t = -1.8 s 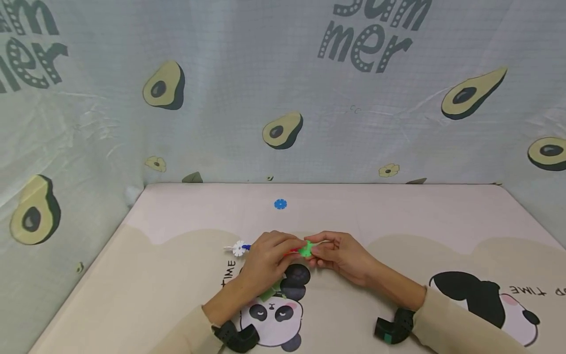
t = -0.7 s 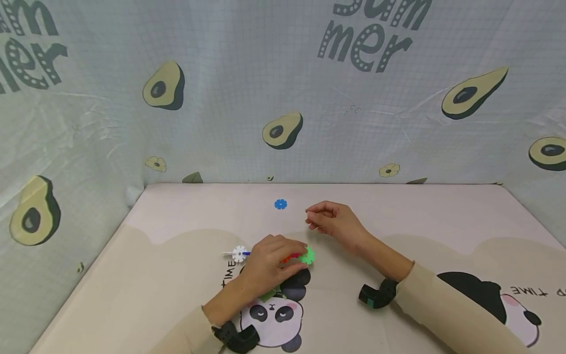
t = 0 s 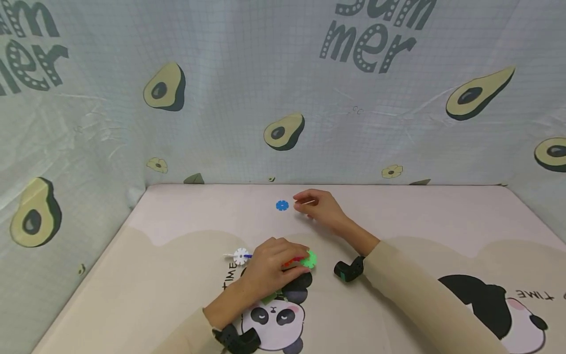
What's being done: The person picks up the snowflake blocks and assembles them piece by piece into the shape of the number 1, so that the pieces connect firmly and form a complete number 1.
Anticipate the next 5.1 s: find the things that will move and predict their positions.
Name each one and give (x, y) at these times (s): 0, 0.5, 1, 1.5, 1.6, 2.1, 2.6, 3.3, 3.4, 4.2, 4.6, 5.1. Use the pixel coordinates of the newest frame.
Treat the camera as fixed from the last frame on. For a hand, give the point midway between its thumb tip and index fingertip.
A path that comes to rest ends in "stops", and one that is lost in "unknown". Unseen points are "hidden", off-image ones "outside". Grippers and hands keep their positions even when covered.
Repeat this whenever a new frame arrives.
blue snowflake block: (282, 206) (281, 205) (283, 207) (289, 209) (290, 210) (294, 211) (303, 216) (315, 229) (317, 232) (327, 253) (325, 257) (320, 257)
right hand: (291, 203) (280, 204) (279, 206) (282, 210) (282, 211) (287, 213) (297, 214) (311, 226) (313, 229) (324, 251) (321, 256) (317, 257)

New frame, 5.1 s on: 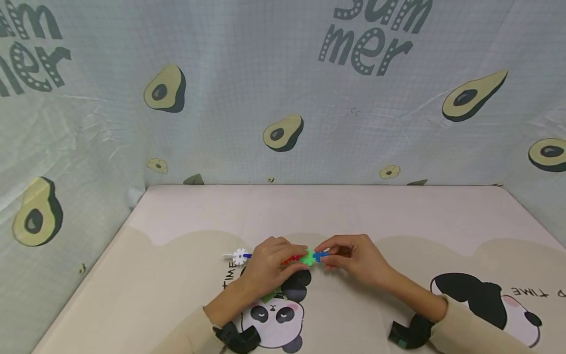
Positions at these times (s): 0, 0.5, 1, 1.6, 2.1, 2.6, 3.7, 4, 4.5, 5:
multicolored chain of snowflake blocks: (271, 258) (269, 257) (268, 257) (269, 256) (272, 255) (287, 245) (311, 237) (312, 231) (317, 231) (315, 236)
blue snowflake block: (319, 256) (318, 257) (317, 257) (317, 257) (318, 254) (332, 237) (326, 195) (321, 186) (312, 189) (307, 197)
left hand: (304, 261) (303, 261) (302, 262) (301, 264) (304, 260) (297, 245) (310, 236) (311, 228) (314, 225) (311, 230)
right hand: (316, 256) (314, 258) (313, 258) (312, 259) (313, 254) (327, 237) (324, 191) (316, 185) (307, 187) (303, 195)

